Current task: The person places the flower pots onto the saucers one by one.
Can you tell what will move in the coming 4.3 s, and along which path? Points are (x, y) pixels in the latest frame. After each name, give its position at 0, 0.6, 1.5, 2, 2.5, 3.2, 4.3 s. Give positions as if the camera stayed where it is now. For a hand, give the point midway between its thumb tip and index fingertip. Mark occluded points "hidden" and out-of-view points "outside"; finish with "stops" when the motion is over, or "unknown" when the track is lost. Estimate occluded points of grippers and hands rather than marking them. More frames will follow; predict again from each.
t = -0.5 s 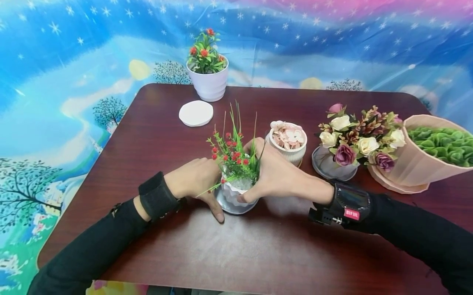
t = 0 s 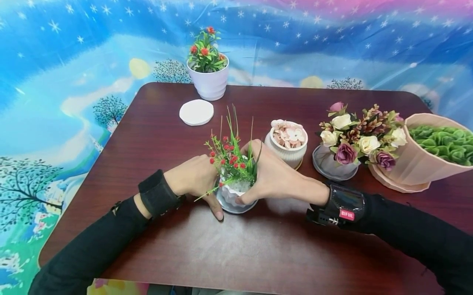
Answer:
small white ribbed pot with red flowers and grass: (236, 183) (235, 183) (236, 176) (240, 152) stops
gray saucer: (237, 199) (237, 199) (236, 189) (240, 164) stops
white saucer: (197, 112) (197, 112) (197, 112) (197, 112) (197, 112) (196, 115) (195, 153)
left hand: (233, 193) (234, 192) (224, 181) (224, 161) (206, 114) (198, 112) (200, 153)
right hand: (242, 178) (240, 180) (293, 133) (298, 137) (309, 142) (316, 149) (341, 136)

